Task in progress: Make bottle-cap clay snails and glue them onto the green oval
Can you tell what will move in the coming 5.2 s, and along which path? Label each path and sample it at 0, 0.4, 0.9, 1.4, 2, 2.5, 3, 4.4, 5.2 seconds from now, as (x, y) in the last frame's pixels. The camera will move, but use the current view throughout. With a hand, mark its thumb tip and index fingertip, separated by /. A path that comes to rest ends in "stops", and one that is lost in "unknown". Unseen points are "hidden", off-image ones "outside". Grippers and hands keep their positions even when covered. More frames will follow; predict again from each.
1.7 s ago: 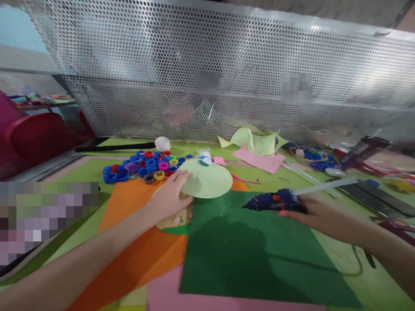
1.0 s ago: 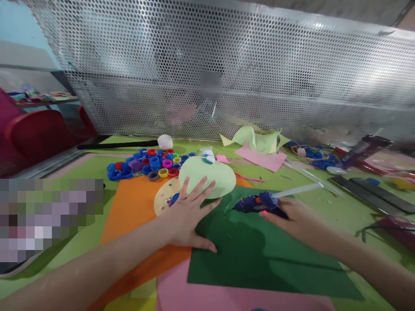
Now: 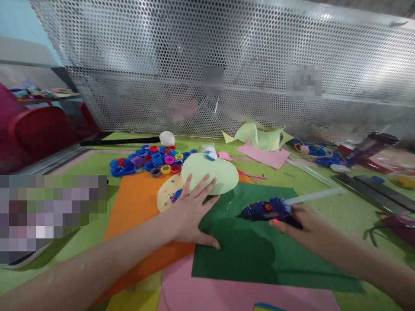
dark blue hot glue gun: (268, 211) (288, 207) (272, 204) (276, 221) (284, 223) (300, 220) (260, 210) (293, 198) (319, 226)
right hand: (270, 218)/(275, 226) (288, 215)/(297, 228) (273, 209)/(275, 216) (276, 227)/(283, 239) (286, 232)/(295, 246) (301, 226)/(316, 244) (264, 217)/(268, 228) (294, 207)/(307, 221) (316, 230)/(328, 248)

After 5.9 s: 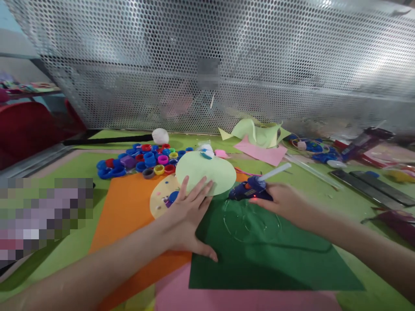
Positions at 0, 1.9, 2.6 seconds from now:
dark blue hot glue gun: (250, 190) (310, 210) (286, 208)
right hand: (250, 197)/(262, 203) (312, 219)/(326, 234) (284, 215)/(298, 229)

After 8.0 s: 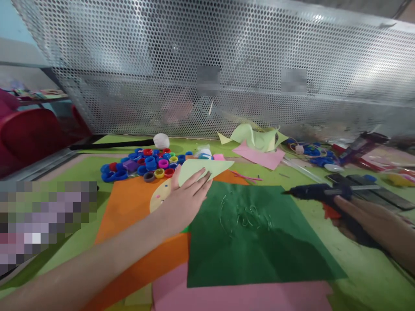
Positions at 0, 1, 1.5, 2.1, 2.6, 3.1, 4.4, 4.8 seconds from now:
dark blue hot glue gun: (323, 194) hidden hidden (324, 188) (319, 187) stops
light green paper oval with a snail: (201, 170) (202, 175) (203, 174) (203, 174) (201, 171) (216, 182) (260, 215) (260, 216)
left hand: (208, 197)/(213, 181) (208, 208)/(207, 195) (208, 205)/(208, 195) (204, 201)/(207, 194) (199, 196)/(206, 187) (218, 218)/(230, 208) (205, 212)/(220, 210) (208, 238)/(218, 231)

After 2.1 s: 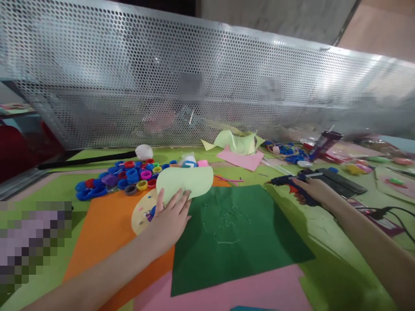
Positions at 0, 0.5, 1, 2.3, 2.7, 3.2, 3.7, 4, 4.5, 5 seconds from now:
light green paper oval with a snail: (184, 182) (181, 179) (195, 188) (236, 216) (238, 216) (236, 221) (235, 223) stops
left hand: (188, 209)/(191, 201) (182, 205)/(189, 195) (198, 224)/(210, 213) (187, 219)/(201, 216) (190, 245)/(201, 237) (192, 239)/(204, 234) (188, 233)/(201, 230) (184, 230)/(200, 226) (197, 238)/(200, 217) (199, 248)/(202, 221)
right hand: (289, 180)/(291, 185) (228, 163)/(228, 176) (200, 163)/(199, 168) (257, 192)/(256, 195) (256, 197)/(259, 202) (256, 203)/(259, 208) (256, 205)/(259, 209) (256, 206)/(260, 210) (255, 204)/(261, 208) (255, 202)/(262, 207)

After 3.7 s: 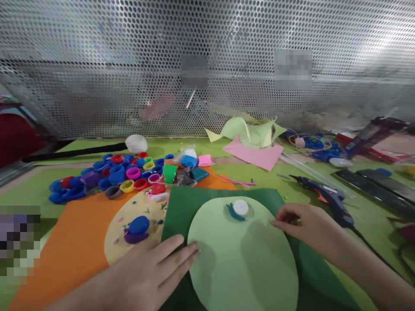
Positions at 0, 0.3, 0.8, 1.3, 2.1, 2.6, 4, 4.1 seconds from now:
left hand: (173, 266)/(194, 257) (170, 258)/(194, 250) (187, 273)/(194, 237) (188, 288)/(197, 242) (164, 255)/(187, 244) outside/(211, 246) outside/(219, 257) outside/(217, 257)
right hand: (273, 222)/(277, 228) (273, 223)/(278, 229) (271, 221)/(280, 228) (272, 218)/(281, 225) (276, 214)/(272, 205) (267, 228)/(259, 194) (256, 265)/(232, 244) (259, 260)/(237, 243)

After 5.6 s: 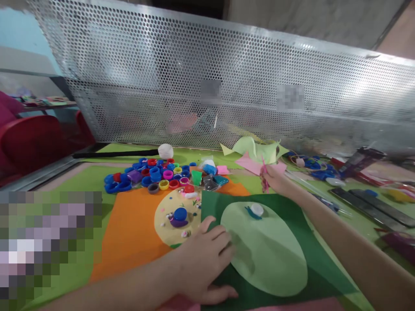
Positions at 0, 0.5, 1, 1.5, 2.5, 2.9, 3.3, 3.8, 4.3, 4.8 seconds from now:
light green paper oval with a snail: (263, 247) (263, 247) (263, 247) (263, 247) (263, 247) (263, 247) (252, 230) stops
dark green paper sheet: (265, 247) (265, 247) (265, 247) (265, 247) (265, 247) (265, 247) (253, 231) stops
thin pink sculpting tool: (264, 177) (264, 205) (259, 216) (254, 236) (254, 261) (255, 261) (246, 239) (251, 246) (254, 255) (248, 231)
left hand: (240, 299)/(234, 256) (240, 296)/(234, 254) (241, 296)/(232, 255) outside/(248, 271) (259, 299)/(263, 293) unknown
right hand: (251, 172)/(250, 171) (255, 202)/(269, 222) (256, 218)/(257, 223) (263, 235)/(264, 240) (266, 252)/(269, 260) (269, 256)/(268, 264) (256, 237)/(258, 243) (260, 241)/(262, 250) (268, 250)/(271, 261) (267, 230)/(261, 238)

